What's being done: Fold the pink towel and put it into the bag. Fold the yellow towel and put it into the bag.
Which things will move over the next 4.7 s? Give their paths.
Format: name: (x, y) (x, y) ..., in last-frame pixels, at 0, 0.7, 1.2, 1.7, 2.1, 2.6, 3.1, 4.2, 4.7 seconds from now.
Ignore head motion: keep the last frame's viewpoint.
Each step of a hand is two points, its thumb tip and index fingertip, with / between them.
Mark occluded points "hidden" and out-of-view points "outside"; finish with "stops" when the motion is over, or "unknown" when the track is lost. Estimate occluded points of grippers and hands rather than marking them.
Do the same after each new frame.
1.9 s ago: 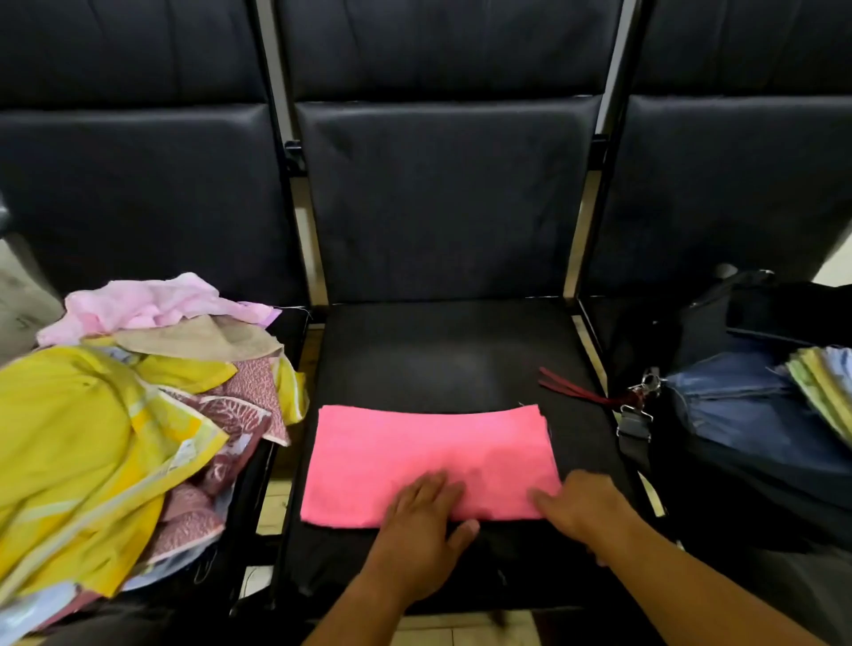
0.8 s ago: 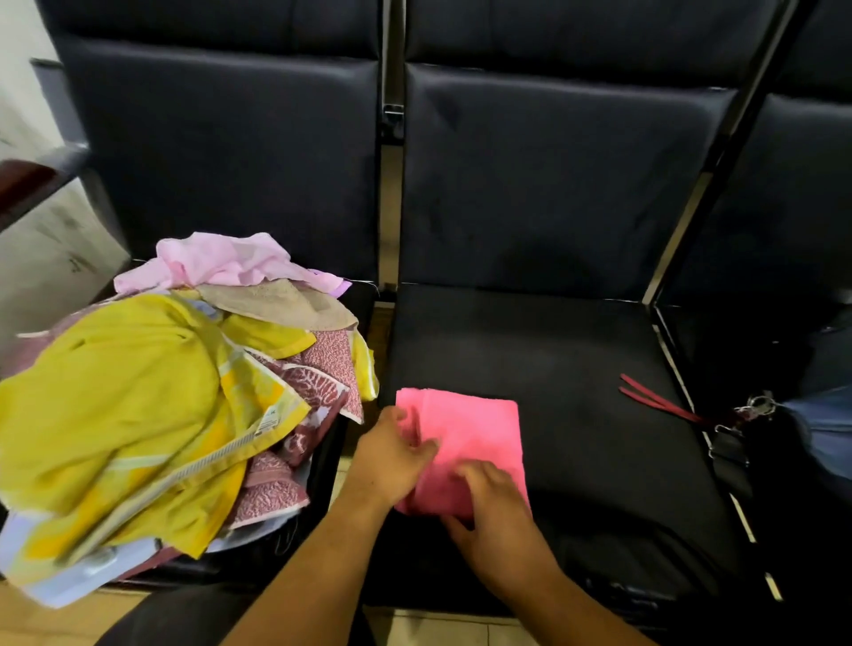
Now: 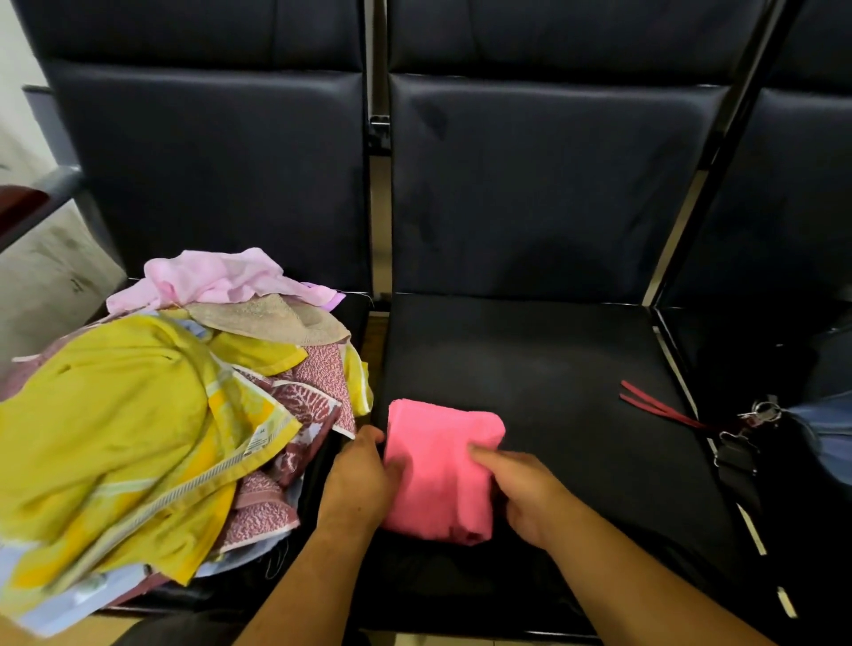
pink towel: (442, 469) (824, 455) outside outside outside outside outside hidden hidden
left hand: (401, 453)/(380, 438) (751, 406)/(720, 373) outside outside outside outside outside (530, 416)/(530, 398) (238, 463)/(208, 434)
right hand: (467, 453)/(466, 463) outside outside outside outside outside outside (587, 404)/(581, 413) (400, 417)/(389, 421)

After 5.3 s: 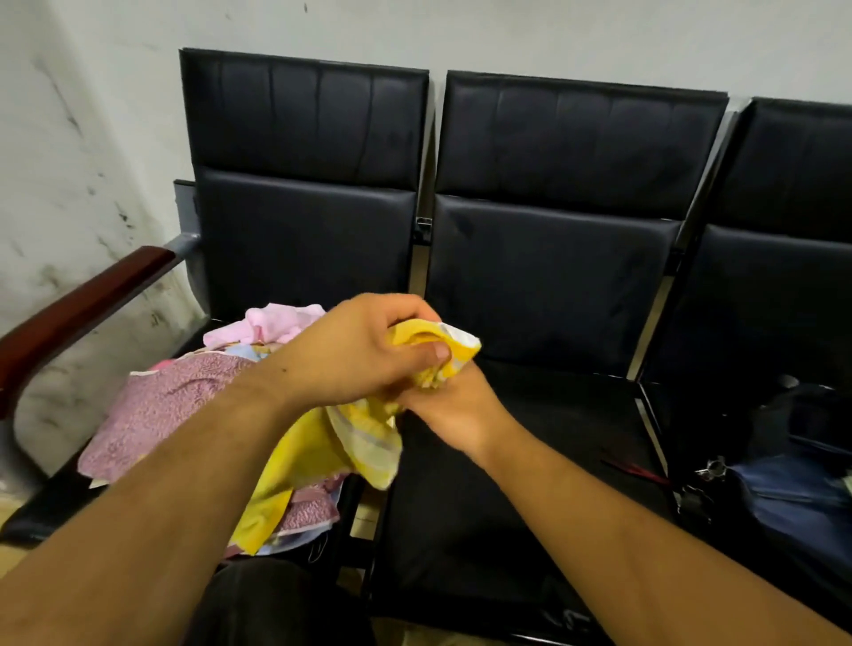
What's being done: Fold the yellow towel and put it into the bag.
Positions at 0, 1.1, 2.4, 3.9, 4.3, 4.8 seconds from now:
yellow towel with patterned border: (339, 433) (640, 334) (601, 508) (587, 448) (626, 462) (633, 458)
left hand: (442, 352)/(443, 334) (513, 186)/(516, 186) (470, 421)/(469, 437) (473, 396)/(474, 394) (466, 384)/(469, 379) (467, 392)/(474, 385)
right hand: (392, 389)/(389, 350) (724, 214)/(720, 213) (635, 460)/(636, 455) (625, 422)/(627, 426) (670, 422)/(673, 440) (688, 426)/(685, 423)

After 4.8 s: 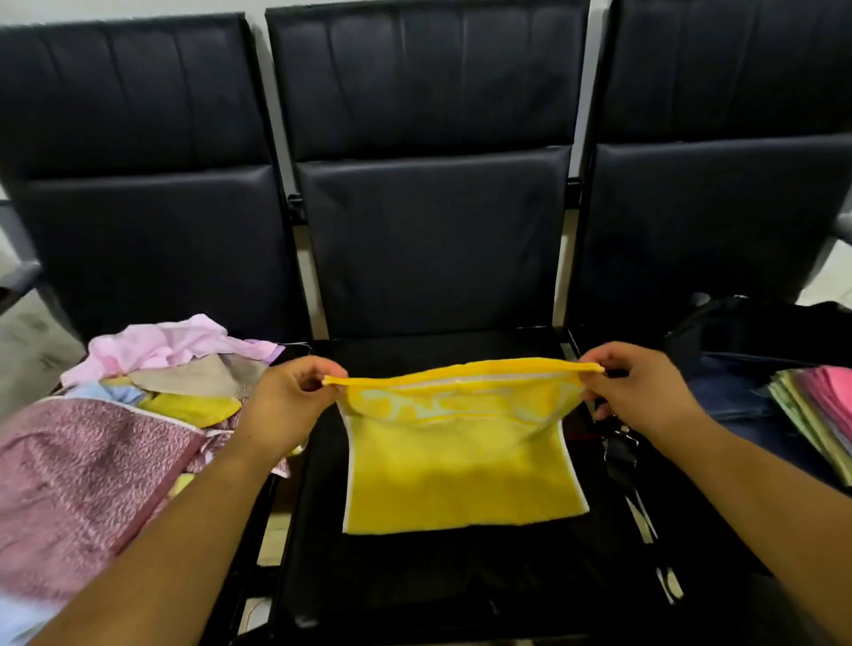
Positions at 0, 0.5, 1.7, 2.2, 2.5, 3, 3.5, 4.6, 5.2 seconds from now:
yellow towel with patterned border: (462, 450) (460, 464) (457, 472) (450, 472) (444, 471) (383, 470) (381, 474) (835, 431) outside
left hand: (342, 388)/(347, 380) (355, 409)/(353, 401) (370, 549)/(374, 532) (399, 532)/(393, 514) (405, 528)/(404, 504) (353, 465)/(357, 461) (349, 485)/(344, 446) (738, 412)/(685, 373) outside
right hand: (586, 375)/(581, 373) (549, 400)/(555, 396) (569, 519)/(570, 511) (547, 479)/(558, 488) (531, 465)/(544, 475) (383, 533)/(380, 471) (423, 472)/(457, 458) (837, 414)/(818, 413) outside

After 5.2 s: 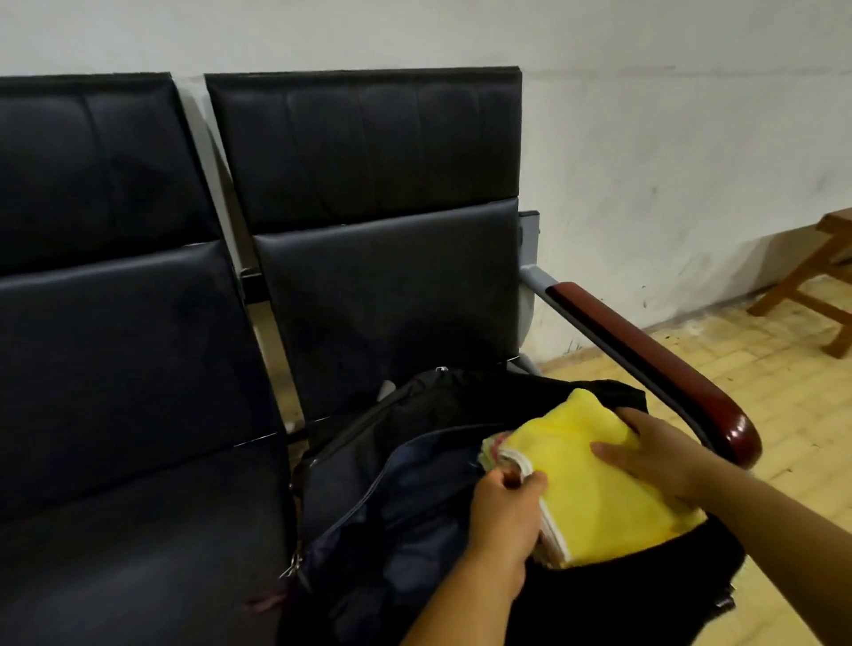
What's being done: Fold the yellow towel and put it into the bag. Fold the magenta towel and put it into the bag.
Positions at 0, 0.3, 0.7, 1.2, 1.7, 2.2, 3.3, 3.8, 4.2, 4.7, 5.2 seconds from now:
yellow towel with patterned border: (596, 482) (582, 482) (574, 485) stops
left hand: (548, 478)/(540, 480) (552, 482)/(540, 483) (528, 475)/(506, 460) (573, 527)/(521, 444) (435, 503)/(433, 454) outside outside unknown
right hand: (590, 446)/(607, 416) (597, 438)/(608, 385) (591, 434)/(598, 393) (548, 469)/(537, 431) (443, 454)/(442, 465) outside outside outside unknown

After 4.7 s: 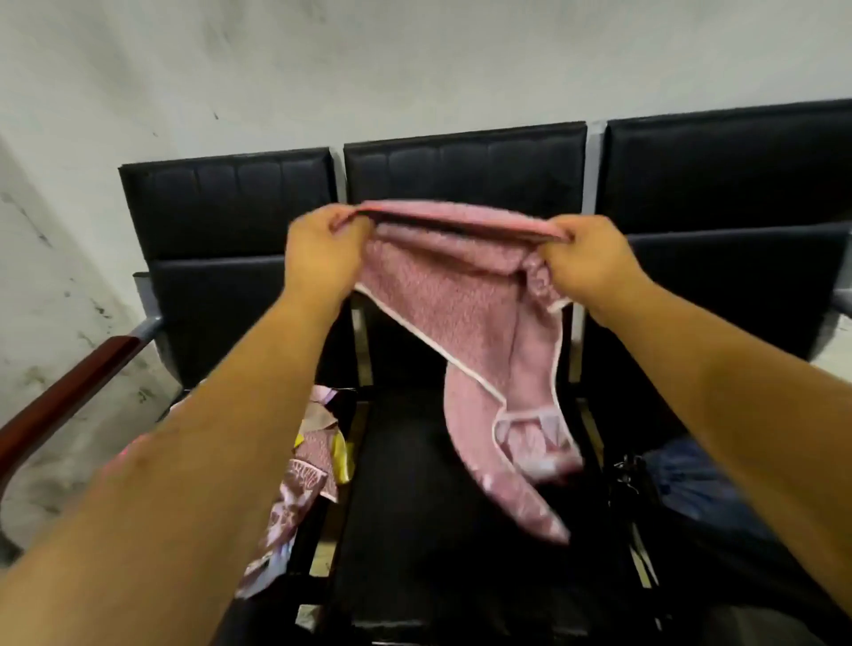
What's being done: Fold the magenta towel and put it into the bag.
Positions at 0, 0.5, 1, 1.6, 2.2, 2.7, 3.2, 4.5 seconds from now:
magenta speckled towel: (473, 320) (466, 348) (510, 492) (419, 264) (472, 528) (476, 486) (480, 464) (472, 431)
left hand: (364, 226)/(372, 227) (359, 249)/(366, 244) (367, 322)/(376, 331) (244, 96)/(265, 97) (388, 498)/(391, 505) (398, 416)/(401, 417) (414, 390)/(415, 395) (393, 355)/(396, 360)
right hand: (555, 257)/(537, 263) (579, 288)/(567, 295) (573, 343)/(595, 369) (572, 146)/(582, 190) (537, 550)/(567, 567) (539, 423)/(551, 429) (552, 400)/(553, 416) (564, 357)/(559, 364)

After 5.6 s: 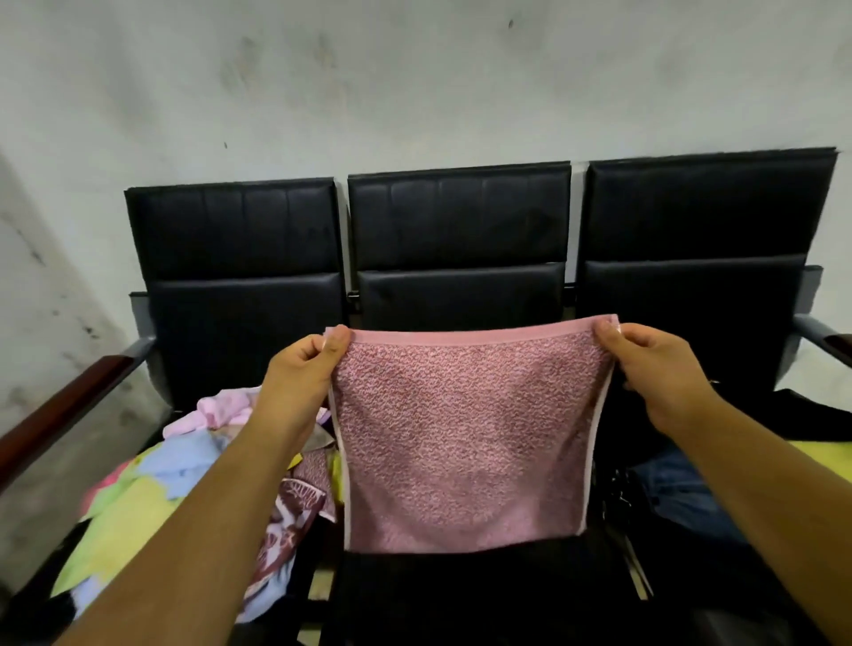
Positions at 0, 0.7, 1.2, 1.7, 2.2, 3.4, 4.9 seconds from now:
magenta speckled towel: (469, 437) (466, 504) (471, 564) (471, 569) (472, 568) (473, 556) (420, 534)
left hand: (344, 326)/(348, 362) (377, 592)/(377, 586) (378, 544)/(377, 546) (389, 552)/(390, 553) (387, 551)/(386, 555) (387, 509)/(385, 511) (378, 536)/(384, 531)
right hand: (600, 321)/(590, 339) (587, 599)/(579, 585) (556, 539)/(559, 545) (533, 513)/(545, 523) (566, 499)/(571, 510) (553, 513)/(556, 515) (431, 544)/(431, 546)

